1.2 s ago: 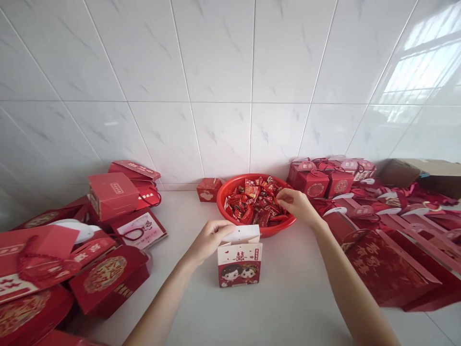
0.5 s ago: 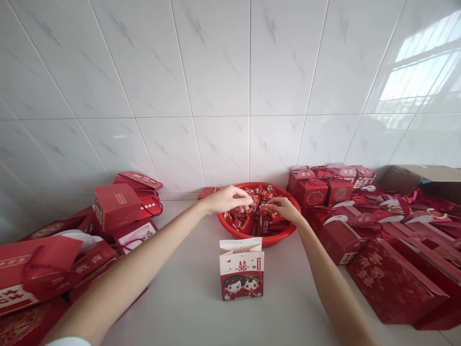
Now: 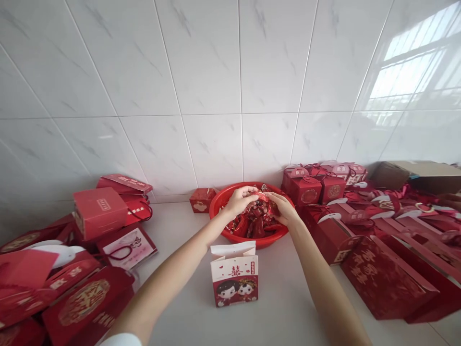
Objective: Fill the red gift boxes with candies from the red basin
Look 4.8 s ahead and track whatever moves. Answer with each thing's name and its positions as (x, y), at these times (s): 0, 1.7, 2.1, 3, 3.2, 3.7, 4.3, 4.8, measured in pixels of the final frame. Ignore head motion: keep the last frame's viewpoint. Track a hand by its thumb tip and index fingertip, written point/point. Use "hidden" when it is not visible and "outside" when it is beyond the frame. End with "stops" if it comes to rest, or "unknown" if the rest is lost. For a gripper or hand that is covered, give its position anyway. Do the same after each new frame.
handful of red wrapped candies: (264, 200) (281, 200) (281, 200) (256, 214) (256, 213) (263, 204) (262, 204) (256, 216)
right hand: (263, 192)/(262, 195) (281, 189)/(283, 192) (280, 190)/(282, 191) (253, 212)/(254, 197) (252, 213)/(252, 197) (259, 206)/(259, 194) (257, 206)/(259, 196) (250, 219)/(250, 207)

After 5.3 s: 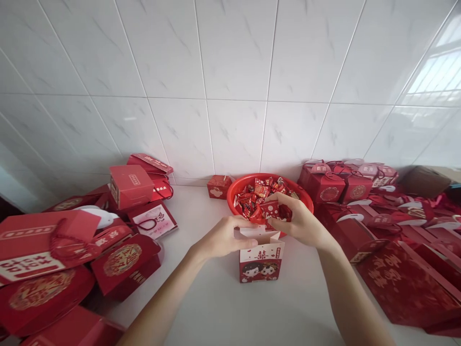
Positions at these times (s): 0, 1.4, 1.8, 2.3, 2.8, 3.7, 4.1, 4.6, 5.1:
gift box with cartoon couple: (261, 259) (260, 260) (261, 259) (260, 260) (260, 261) (262, 239) (263, 239) (297, 233) outside
handful of red wrapped candies: (272, 211) (263, 223) (273, 214) (266, 232) (260, 237) hidden hidden hidden hidden
left hand: (259, 244)/(262, 227) (259, 245)/(260, 235) (258, 246)/(260, 229) (260, 248)/(263, 234) (259, 250)/(264, 235) (241, 211)/(241, 213) (241, 212)/(243, 217) (255, 221)/(256, 219) (268, 239)/(269, 240)
right hand: (271, 219)/(263, 208) (261, 219)/(257, 209) (267, 214)/(270, 202) (254, 221)/(257, 221) (254, 215)/(242, 211) (268, 217)/(258, 203) (269, 212)/(267, 215) (307, 209)/(301, 213) unknown

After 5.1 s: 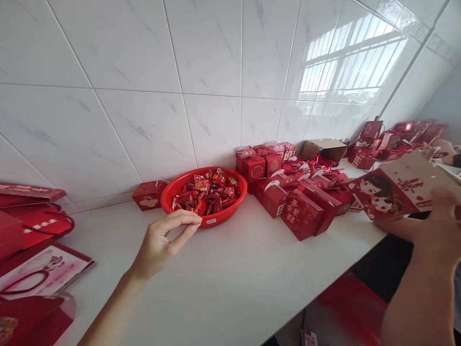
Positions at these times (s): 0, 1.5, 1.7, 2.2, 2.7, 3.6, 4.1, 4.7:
red gift box with double-happiness label: hidden outside outside (159, 305) (196, 260) (191, 260) stops
left hand: (199, 226)/(201, 226) outside outside (144, 303)/(132, 275) (185, 242)/(185, 230) (179, 235)/(187, 234) (180, 201)/(188, 203) (203, 217)/(201, 215)
right hand: (432, 185)/(428, 190) (266, 220)/(264, 215) (225, 257)/(220, 255) (172, 307)/(167, 284) (200, 230)/(207, 235) (207, 201)/(200, 202) (211, 190)/(206, 192) (204, 208)/(203, 199)

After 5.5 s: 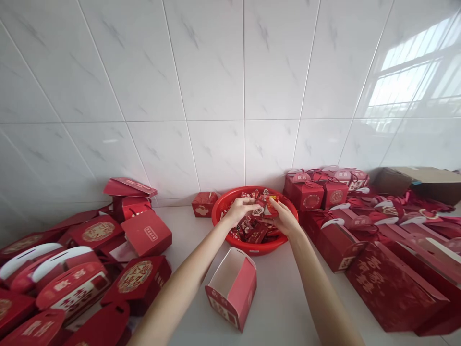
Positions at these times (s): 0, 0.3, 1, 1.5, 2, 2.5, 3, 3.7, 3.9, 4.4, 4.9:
handful of red and gold wrapped candies: (269, 203) (280, 199) (289, 201) (290, 201) (289, 200) (287, 199) (287, 200) (265, 200) (259, 211) (231, 249) (242, 251)
left hand: (262, 205)/(259, 205) (267, 197)/(269, 197) (261, 220)/(264, 210) (256, 204)/(256, 204) (255, 215)/(251, 214) (257, 217)/(264, 213) (264, 202)/(263, 209) (241, 212)/(238, 208) (229, 268)/(226, 272) (215, 307)/(228, 270) (214, 306)/(236, 256)
right hand: (266, 199)/(265, 200) (271, 201)/(278, 198) (282, 197)/(289, 199) (282, 197)/(289, 199) (281, 198)/(288, 199) (279, 198)/(287, 198) (280, 198)/(286, 198) (258, 205)/(258, 197) (251, 222)/(249, 209) (231, 263)/(224, 250) (241, 274)/(232, 258)

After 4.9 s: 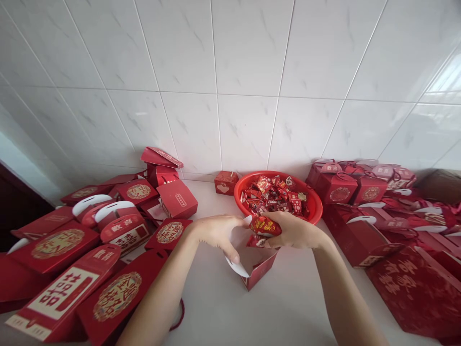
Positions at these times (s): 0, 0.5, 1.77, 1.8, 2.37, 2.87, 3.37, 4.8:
red gift box with double-happiness label: (252, 258) (253, 256) (249, 258) (249, 259) (246, 260) (256, 266) (349, 256) hidden
handful of red and gold wrapped candies: (264, 228) (252, 256) hidden hidden hidden hidden hidden hidden
left hand: (238, 267)/(257, 231) (238, 267)/(254, 229) (251, 259)/(252, 234) (251, 259)/(252, 234) (250, 263)/(249, 243) (262, 256)/(250, 253) (296, 256)/(292, 250) (268, 302)/(265, 290)
right hand: (264, 247)/(255, 232) (261, 242)/(260, 232) (260, 252)/(261, 246) (259, 254)/(261, 247) (258, 265)/(257, 249) (251, 281)/(262, 254) (350, 244)/(342, 222) unknown

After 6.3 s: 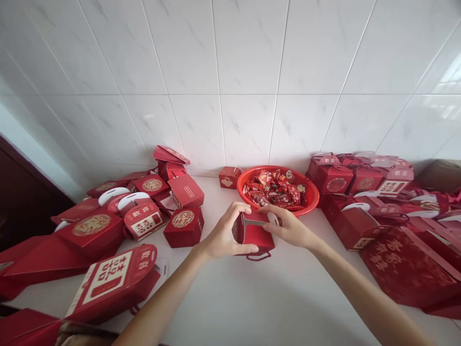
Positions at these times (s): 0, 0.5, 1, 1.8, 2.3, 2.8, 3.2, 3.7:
red gift box with gold emblem and cord handle: (255, 234) (262, 239) (253, 248) (259, 253) (261, 242) stops
left hand: (259, 247)/(250, 215) (244, 243)/(250, 253) (238, 236)/(258, 224) (250, 262)/(245, 219) (256, 236)/(253, 213) (260, 201)/(260, 196) (265, 188)/(268, 189) (263, 190)/(267, 192)
right hand: (264, 224)/(258, 215) (280, 226)/(273, 235) (266, 238)/(255, 228) (271, 277)/(269, 225) (291, 203)/(291, 203) (282, 197)/(285, 191) (282, 180)/(286, 176) (280, 172)/(282, 172)

